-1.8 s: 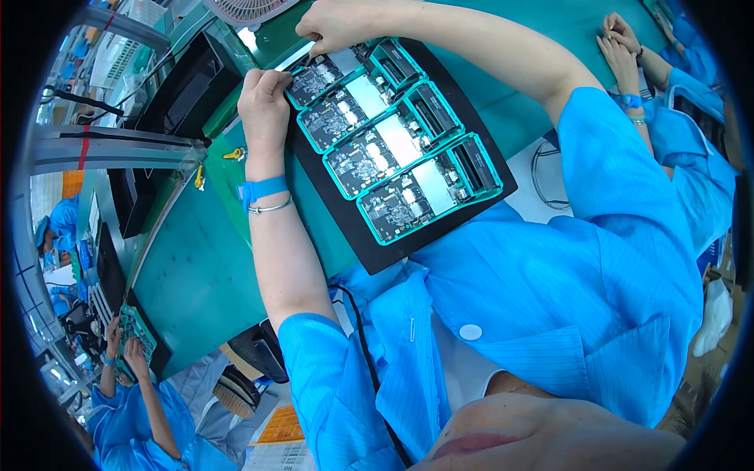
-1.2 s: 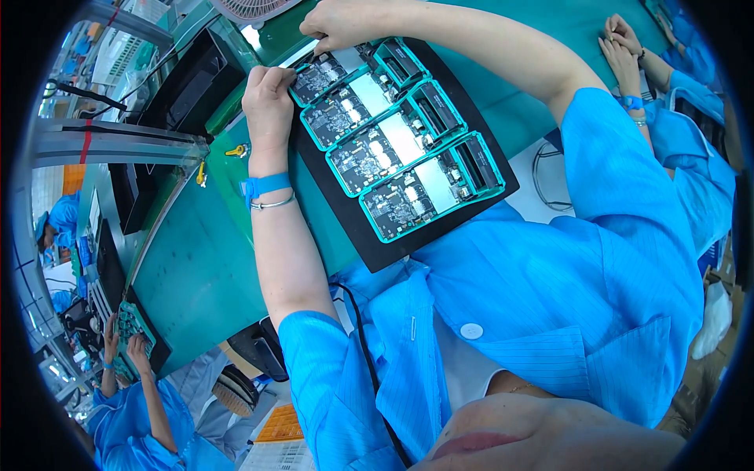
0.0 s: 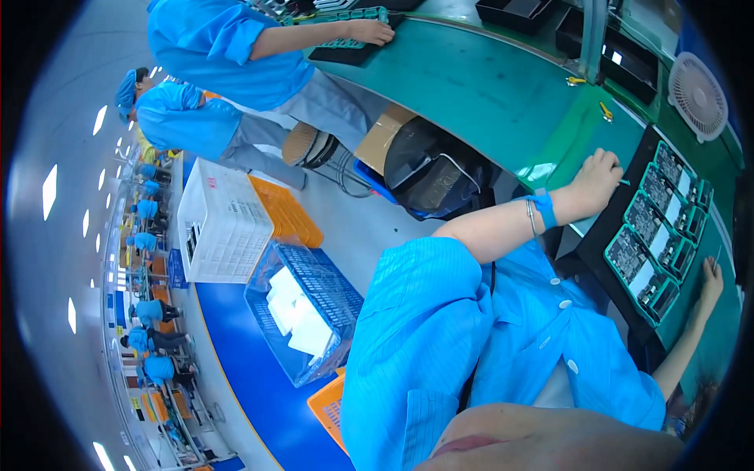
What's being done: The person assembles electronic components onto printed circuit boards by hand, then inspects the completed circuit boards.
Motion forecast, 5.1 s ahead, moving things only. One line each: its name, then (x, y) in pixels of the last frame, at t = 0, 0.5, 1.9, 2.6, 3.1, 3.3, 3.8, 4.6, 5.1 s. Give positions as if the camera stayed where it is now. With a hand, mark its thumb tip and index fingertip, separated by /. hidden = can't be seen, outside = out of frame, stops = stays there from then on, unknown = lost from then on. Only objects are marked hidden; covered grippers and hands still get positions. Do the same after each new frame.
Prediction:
black foam tray with four teal circuit board housings: (351, 33) (351, 33) (351, 33) (495, 113) (580, 159) (637, 191) (640, 198) stops
dark metal tweezers: hidden hidden (567, 103) (536, 70) (650, 144) (706, 204) (711, 146) (688, 118) (686, 118)
small green plastic pick tool: (622, 181) (633, 203) (451, 75) (409, 93) (518, 112) (624, 147) (676, 111) hidden hidden
left hand: (613, 186)/(618, 178) (616, 207)/(626, 201) (450, 82)/(449, 73) (425, 98)/(415, 95) (532, 118)/(521, 107) (628, 160)/(619, 143) (673, 110)/(675, 108) stops
right hand: (707, 258)/(708, 253) (701, 251)/(697, 251) (552, 104)/(547, 112) (516, 76)/(519, 81) (632, 143)/(633, 146) (694, 198)/(693, 202) (712, 147)/(714, 150) (689, 122)/(695, 125) (688, 122)/(695, 125)

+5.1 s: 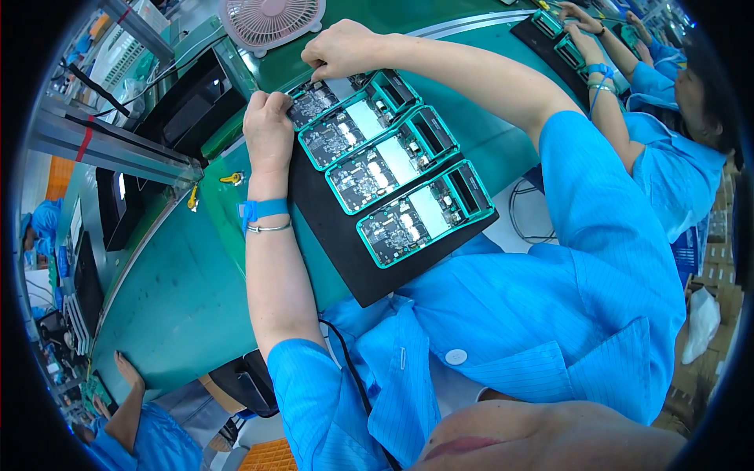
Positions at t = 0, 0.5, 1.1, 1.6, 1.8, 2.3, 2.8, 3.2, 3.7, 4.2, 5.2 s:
dark metal tweezers: (309, 81) (309, 83) (312, 84) (345, 124) (345, 128) (341, 134) (344, 136) (346, 137) (354, 141) (388, 153) (391, 206)
left hand: (283, 106)/(287, 103) (282, 107)/(286, 104) (290, 109)/(289, 107) (318, 152)/(318, 149) (321, 156)/(322, 154) (316, 160)/(319, 158) (322, 161)/(322, 161) (321, 162)/(325, 160) (331, 167)/(331, 167) (356, 209)/(358, 205) (369, 234)/(371, 234)
right hand: (317, 80)/(327, 65) (317, 81)/(326, 67) (321, 84)/(329, 69) (356, 121)/(371, 100) (357, 124)/(370, 106) (352, 131)/(365, 111) unknown

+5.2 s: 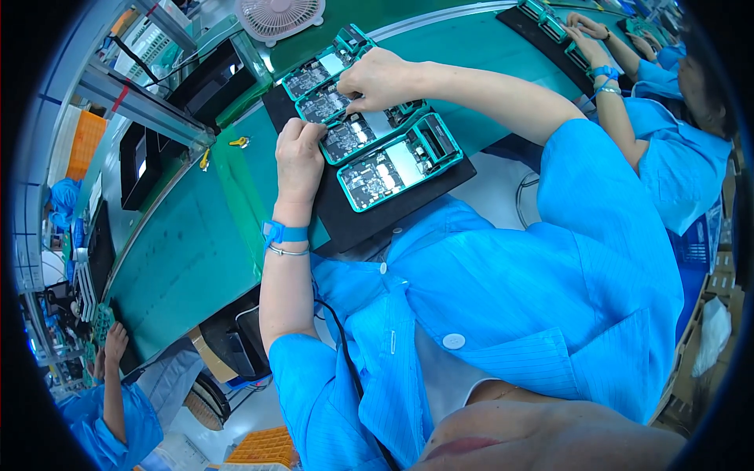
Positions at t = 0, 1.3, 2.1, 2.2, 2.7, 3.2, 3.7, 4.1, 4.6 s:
dark metal tweezers: (341, 114) (347, 116) (361, 132) (370, 136) (386, 158) (389, 158) (388, 163) (388, 163) (394, 164)
left hand: (322, 134)/(321, 131) (325, 135)/(329, 134) (344, 157)/(347, 156) (351, 163)/(354, 160) (364, 181)/(366, 176) (363, 180)/(367, 177) (362, 183)/(367, 180) (363, 184)/(369, 180) (368, 187)/(375, 181)
right hand: (351, 114)/(360, 96) (360, 113)/(366, 100) (376, 132)/(382, 116) (383, 134)/(392, 117) (399, 155)/(406, 138) (402, 156)/(408, 138) (402, 163)/(405, 146) (403, 162)/(402, 144) (409, 161)/(412, 145)

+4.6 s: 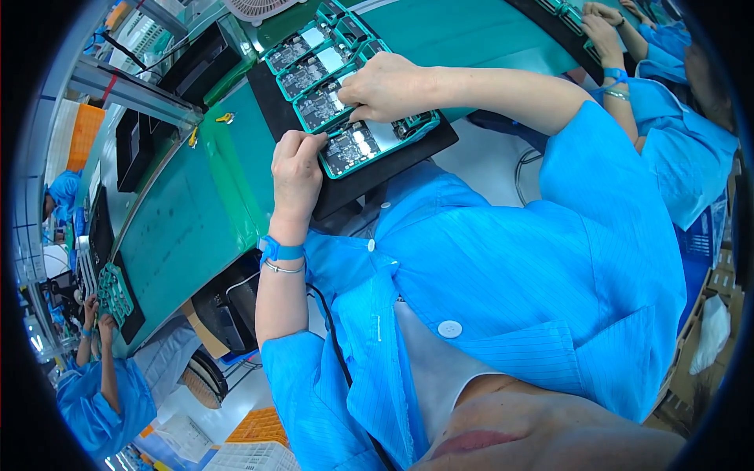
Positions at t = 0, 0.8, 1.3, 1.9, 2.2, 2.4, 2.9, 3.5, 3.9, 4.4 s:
black foam tray with four teal circuit board housings: (349, 106) (349, 106) (349, 106) (362, 126) (445, 79) (481, 49) (500, 34) stops
dark metal tweezers: (343, 121) (318, 159) (412, 47) (404, 57) (489, 21) (455, 33) (338, 98) (210, 216) (203, 172) (207, 177)
small green plastic pick tool: hidden hidden (235, 229) (277, 222) (323, 211) (309, 217) (319, 214) (327, 223) (305, 182) (317, 186)
left hand: (316, 146)/(322, 139) (297, 195)/(299, 194) (248, 236)/(234, 227) (276, 235)/(267, 223) (327, 225)/(321, 208) (314, 230)/(309, 216) (325, 229)/(317, 214) (338, 233)/(320, 222) (314, 192)/(298, 176) (325, 197)/(310, 182)
right hand: (358, 117)/(361, 102) (334, 156)/(335, 139) (403, 66)/(409, 59) (406, 75)/(422, 76) (478, 32)/(476, 39) (472, 13)/(473, 24) outside (209, 213)/(204, 206) (209, 168)/(204, 161) (210, 170)/(206, 162)

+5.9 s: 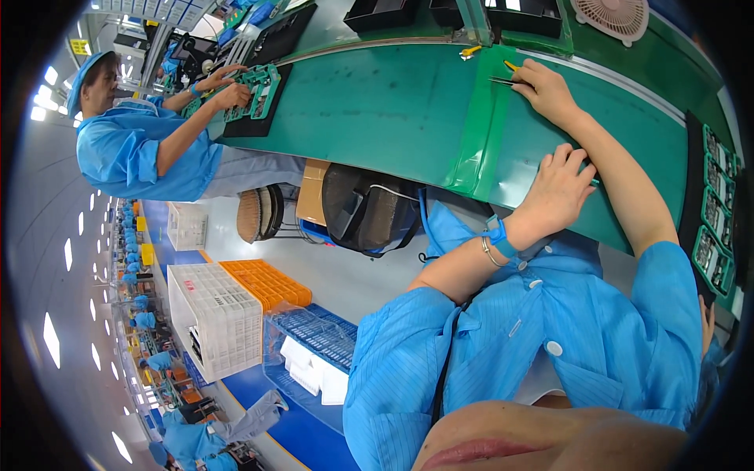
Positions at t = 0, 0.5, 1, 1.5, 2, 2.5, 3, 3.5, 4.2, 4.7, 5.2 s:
dark metal tweezers: (508, 81) (507, 81) (504, 80) (516, 88) (518, 79) (511, 91) (509, 93) (508, 93) (513, 93) (557, 109) (557, 109)
small green plastic pick tool: (594, 181) (603, 170) (606, 170) (596, 199) (584, 216) (581, 206) (583, 203) (582, 202) (580, 210) (553, 216) (583, 181)
left hand: (589, 192)/(593, 169) (598, 182)/(602, 158) (601, 180)/(605, 154) (593, 210)/(594, 190) (579, 226)/(575, 210) (576, 217)/(573, 202) (579, 213)/(578, 196) (579, 212)/(577, 196) (575, 219)/(572, 206) (550, 227)/(544, 216) (579, 193)/(578, 174)
right hand: (517, 85)/(518, 79) (523, 79)/(525, 71) (525, 78)/(528, 71) (519, 98)/(521, 90) (509, 106)/(511, 99) (503, 109)/(505, 103) (504, 108)/(507, 102) (504, 109)/(506, 102) (505, 115)/(509, 109) (546, 307)/(535, 284) (539, 238)/(538, 232)

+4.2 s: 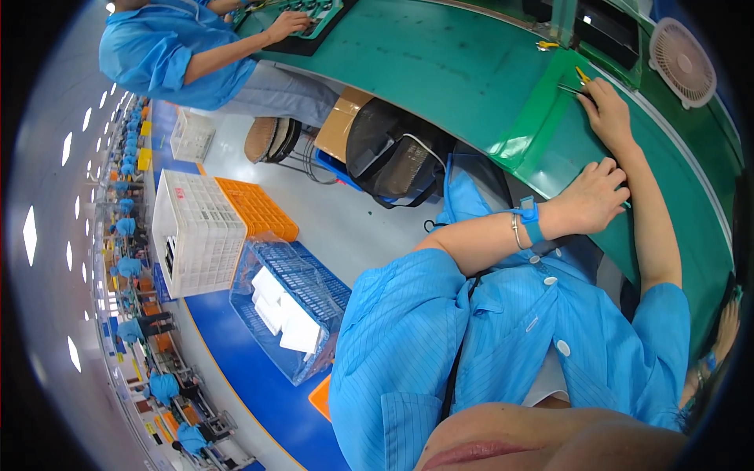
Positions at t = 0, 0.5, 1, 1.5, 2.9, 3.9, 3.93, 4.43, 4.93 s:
black foam tray with four teal circuit board housings: (310, 20) (310, 20) (310, 20) (310, 20) (310, 20) (587, 132) (605, 142) (686, 175) (679, 171)
dark metal tweezers: (573, 91) (607, 122) (607, 122) (607, 122) (579, 89) (617, 100) (629, 110) (689, 151) (689, 117)
small green plastic pick tool: (626, 205) (599, 202) (632, 182) (670, 171) (350, 68) (531, 127) (552, 134) (663, 136) (673, 87)
left hand: (619, 212)/(620, 199) (593, 212)/(591, 199) (626, 191)/(630, 174) (664, 178)/(674, 162) (353, 73)/(346, 69) (549, 132)/(527, 131) (568, 138)/(548, 137) (667, 144)/(655, 129) (673, 91)/(671, 83)
right hand: (582, 95)/(587, 91) (592, 279)/(576, 258) (562, 227)/(561, 223) (581, 205)/(577, 199) (560, 92)/(559, 98) (624, 108)/(624, 109) (639, 118)/(639, 120) (709, 163)/(708, 167) (714, 130)/(708, 131)

